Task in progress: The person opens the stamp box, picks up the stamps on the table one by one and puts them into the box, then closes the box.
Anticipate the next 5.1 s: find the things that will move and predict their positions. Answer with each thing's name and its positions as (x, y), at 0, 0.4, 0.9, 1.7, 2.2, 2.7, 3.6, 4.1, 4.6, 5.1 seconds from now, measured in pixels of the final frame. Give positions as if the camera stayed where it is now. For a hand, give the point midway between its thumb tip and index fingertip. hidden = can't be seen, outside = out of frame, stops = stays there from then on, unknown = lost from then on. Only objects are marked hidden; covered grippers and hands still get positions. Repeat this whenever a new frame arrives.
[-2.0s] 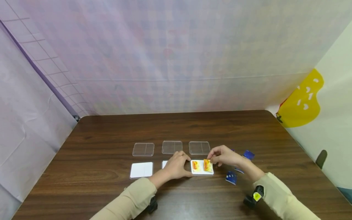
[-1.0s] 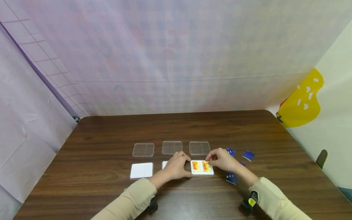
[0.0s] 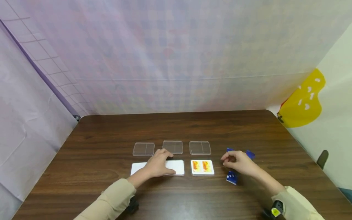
blue stamp with white pattern: (232, 178) (232, 178) (232, 178) (233, 177) (231, 178) (225, 177) (195, 166) (178, 165) (170, 166) (168, 167)
left hand: (180, 162) (171, 165) stops
right hand: (226, 161) (236, 173) (237, 177) (237, 176) (236, 173) (232, 171) (203, 161) (186, 160) (177, 160) (175, 160)

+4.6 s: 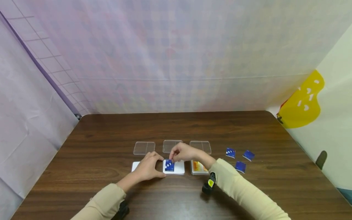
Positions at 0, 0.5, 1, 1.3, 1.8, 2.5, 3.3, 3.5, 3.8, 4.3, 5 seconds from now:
right hand: (178, 159) (176, 160) (175, 159) (175, 158) (190, 153) (228, 149) (236, 153) stops

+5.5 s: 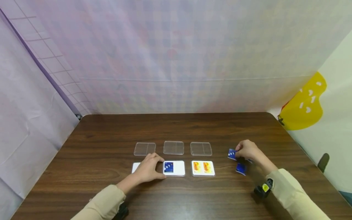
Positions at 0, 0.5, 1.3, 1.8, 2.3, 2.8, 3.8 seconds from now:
blue stamp with white pattern: (233, 155) (231, 154) (215, 154) (200, 157) (183, 164) (179, 167) (179, 167)
right hand: (240, 153) (239, 150) (223, 149) (208, 152) (192, 159) (187, 161) (186, 161)

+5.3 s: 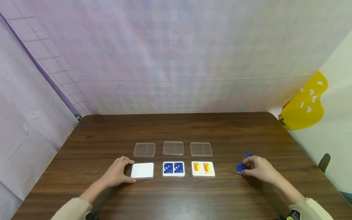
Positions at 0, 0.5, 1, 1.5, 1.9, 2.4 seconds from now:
plain dark blue stamp: (241, 169) (241, 169) (239, 169) (227, 165) (206, 164) (174, 160)
right hand: (245, 167) (246, 166) (245, 163) (234, 159) (214, 157) (184, 154)

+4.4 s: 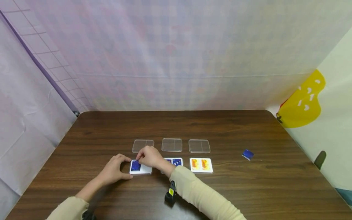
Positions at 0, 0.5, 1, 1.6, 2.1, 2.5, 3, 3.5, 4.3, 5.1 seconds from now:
right hand: (145, 160) (145, 160) (150, 155) (178, 149) (215, 150) (242, 147) (252, 153) stops

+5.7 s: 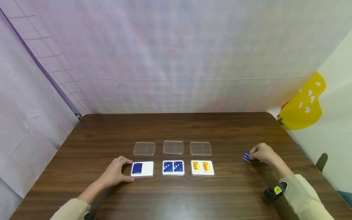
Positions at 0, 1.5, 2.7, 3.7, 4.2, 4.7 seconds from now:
plain dark blue stamp: (247, 157) (248, 157) (248, 157) (225, 152) (203, 152) (178, 154)
right hand: (253, 156) (254, 155) (254, 153) (232, 147) (210, 147) (186, 150)

